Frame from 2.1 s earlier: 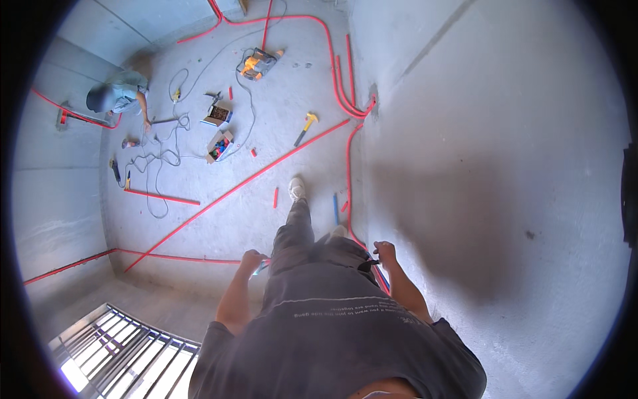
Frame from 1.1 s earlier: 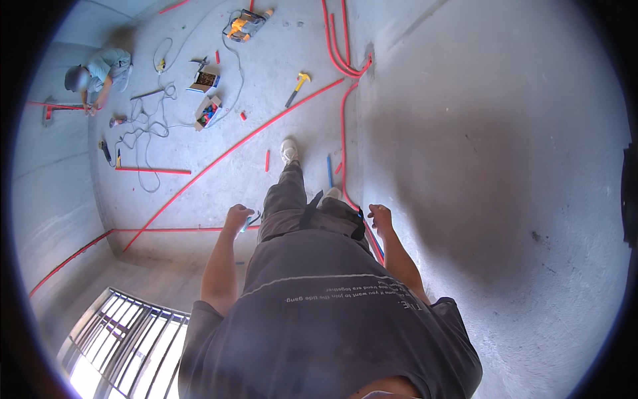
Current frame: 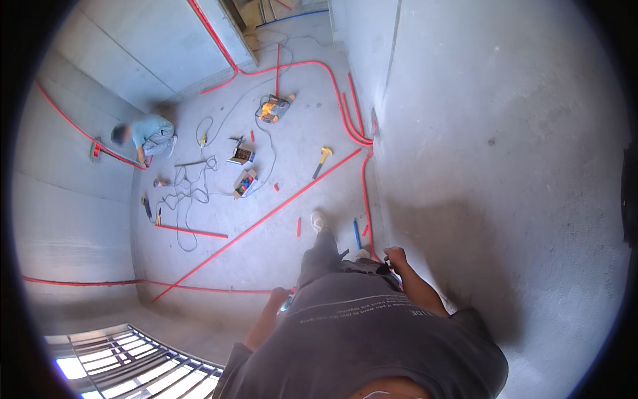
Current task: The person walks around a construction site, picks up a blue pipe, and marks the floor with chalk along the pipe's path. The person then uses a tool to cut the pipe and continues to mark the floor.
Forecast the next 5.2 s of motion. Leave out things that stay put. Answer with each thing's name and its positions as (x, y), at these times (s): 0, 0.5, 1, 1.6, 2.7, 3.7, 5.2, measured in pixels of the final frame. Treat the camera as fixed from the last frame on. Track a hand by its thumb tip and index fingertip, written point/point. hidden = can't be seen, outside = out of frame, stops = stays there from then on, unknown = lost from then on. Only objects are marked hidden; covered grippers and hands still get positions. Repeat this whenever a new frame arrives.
yellow tape measure: (286, 302) (282, 283) (282, 292) (288, 291) (288, 292) (286, 289) (275, 286)
left hand: (291, 293)/(290, 293) (287, 274)/(287, 276) (289, 282)/(286, 285) (294, 281)/(292, 283) (293, 280)/(293, 283) (294, 278)/(291, 281) (284, 277)/(283, 278)
right hand: (383, 250)/(384, 254) (387, 266)/(386, 271) (385, 267)/(386, 272) (389, 265)/(389, 270) (387, 263)/(387, 270) (387, 262)/(387, 267) (383, 312)/(381, 315)

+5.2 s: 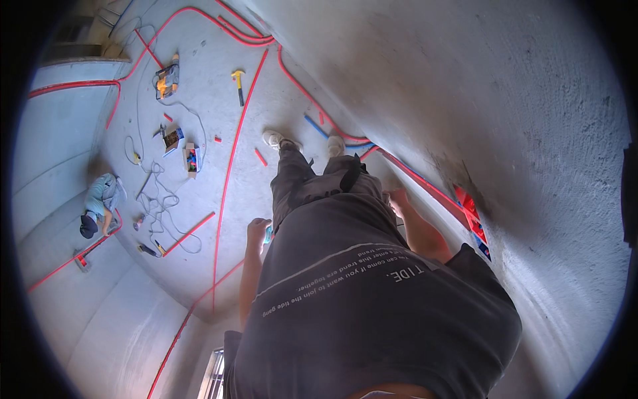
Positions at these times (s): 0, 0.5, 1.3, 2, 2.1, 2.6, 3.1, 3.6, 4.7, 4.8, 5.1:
yellow tape measure: (267, 234) (270, 229) (277, 251) (257, 254) (251, 251) (265, 246) (292, 250) (289, 258) (246, 244) (244, 244) (234, 234)
left hand: (269, 221)/(269, 222) (271, 216)/(271, 217) (276, 237)/(277, 238) (258, 244)/(259, 246) (252, 241)/(253, 242) (267, 234)/(267, 236) (293, 239)/(290, 239) (288, 245)/(288, 247) (247, 233)/(248, 233) (246, 232)/(246, 232) (236, 218)/(237, 220)
right hand: (384, 191)/(383, 195) (377, 186)/(377, 180) (376, 189)/(374, 185) (366, 210)/(364, 206) (368, 215)/(365, 211) (382, 202)/(382, 204) (386, 182)/(388, 186) (378, 178)/(380, 180) (348, 186)/(350, 187) (348, 186)/(350, 187) (346, 174)/(348, 176)

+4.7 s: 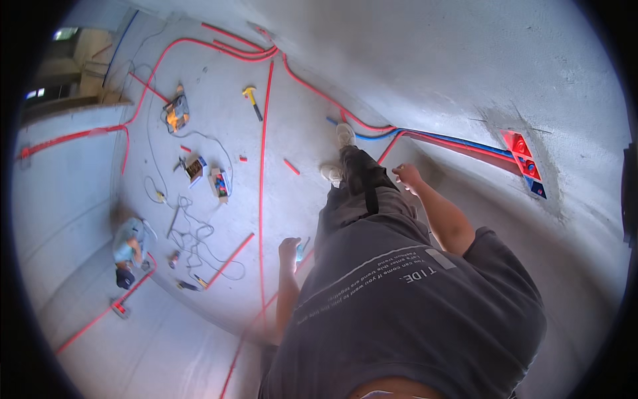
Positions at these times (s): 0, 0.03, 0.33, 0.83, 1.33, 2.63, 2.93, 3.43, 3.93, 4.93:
yellow tape measure: (299, 252) (298, 252) (287, 243) (294, 218) (304, 226) (191, 161) (147, 128) (130, 106) (105, 90) hidden
left hand: (299, 240)/(299, 241) (298, 239)/(297, 239) (287, 226)/(287, 228) (291, 205)/(290, 209) (299, 216)/(299, 212) (189, 153)/(191, 155) (144, 124)/(147, 124) (129, 101)/(131, 103) (105, 88)/(105, 89) (92, 60)/(93, 59)
right hand: (393, 170)/(395, 172) (393, 171)/(394, 172) (388, 160)/(390, 162) (377, 117)/(380, 121) (351, 101)/(355, 104) (195, 28)/(200, 30) (156, 17)/(160, 18) (156, 21)/(159, 21) (130, 16)/(133, 16) (103, 47)/(105, 44)

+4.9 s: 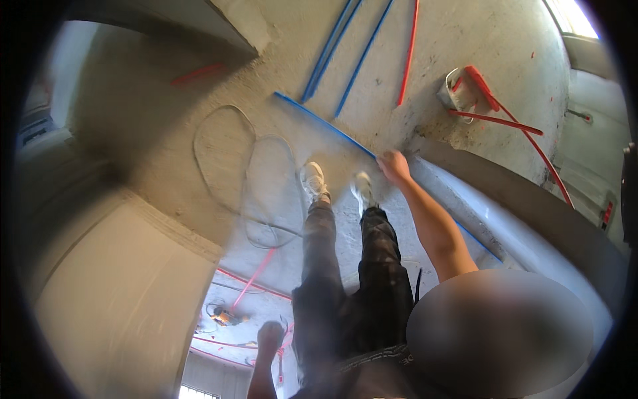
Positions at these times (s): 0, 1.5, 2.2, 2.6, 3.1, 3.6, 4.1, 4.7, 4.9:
blue pipe: (364, 56) (390, 220) (292, 306) (319, 268) (316, 248) (306, 260) (312, 280) stops
small chalk piece: hidden (339, 261) (359, 287) (365, 239) (364, 225) (364, 222) stops
left hand: (279, 329)/(279, 330) (404, 330)/(406, 326) (427, 311)/(428, 308) (395, 305)/(395, 301) (365, 279)/(363, 279) (362, 259)/(354, 258) (324, 268)/(320, 268) stops
right hand: (378, 160)/(384, 162) (321, 261)/(322, 261) (360, 289)/(357, 287) (367, 241)/(364, 239) (365, 226)/(360, 223) stops

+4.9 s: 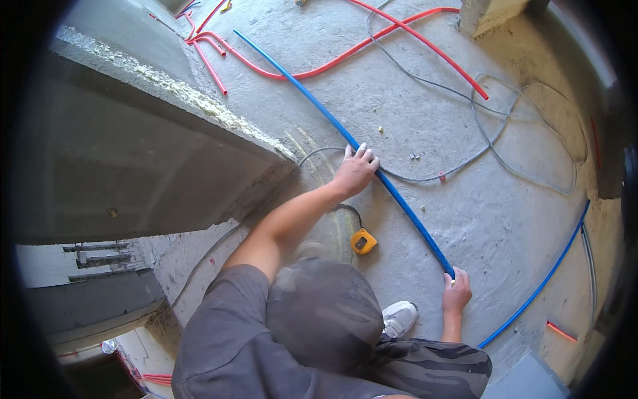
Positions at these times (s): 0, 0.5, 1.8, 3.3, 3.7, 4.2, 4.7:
blue pipe: (349, 139) (349, 139) (380, 163) (401, 188) (405, 199) (405, 200) (400, 189)
small chalk piece: (453, 282) (453, 283) (453, 283) (477, 302) (473, 301) (472, 306) hidden
left hand: (372, 174)/(376, 162) (371, 172)/(375, 164) (372, 167)/(378, 161) (365, 163)/(377, 156) (366, 161)/(379, 151) (363, 158)/(374, 151) (356, 156)/(369, 152)
right hand: (447, 276)/(456, 269) (448, 276)/(456, 268) (448, 278)/(456, 273) (474, 300)/(486, 292) (475, 302)/(484, 294) (472, 310)/(479, 300) (480, 314)/(484, 303)

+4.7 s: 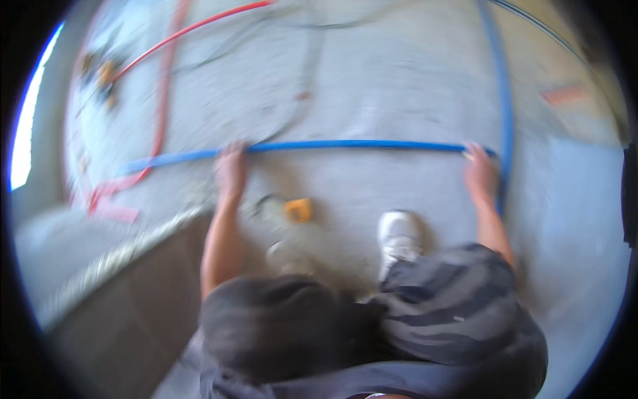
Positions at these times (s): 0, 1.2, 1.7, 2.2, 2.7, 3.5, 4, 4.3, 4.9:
blue pipe: (279, 147) (258, 144) (260, 143) (258, 143) (278, 145) (283, 150) stops
small chalk piece: hidden (470, 157) (470, 158) (471, 158) (445, 153) hidden hidden hidden hidden
left hand: (237, 157)/(243, 144) (247, 151)/(246, 138) (247, 152)/(244, 137) (246, 155)/(241, 134) (242, 166)/(236, 140) outside outside unknown
right hand: (475, 159)/(469, 146) (472, 158)/(468, 144) (471, 157)/(469, 142) (473, 159)/(471, 138) (439, 150)/(437, 130) unknown

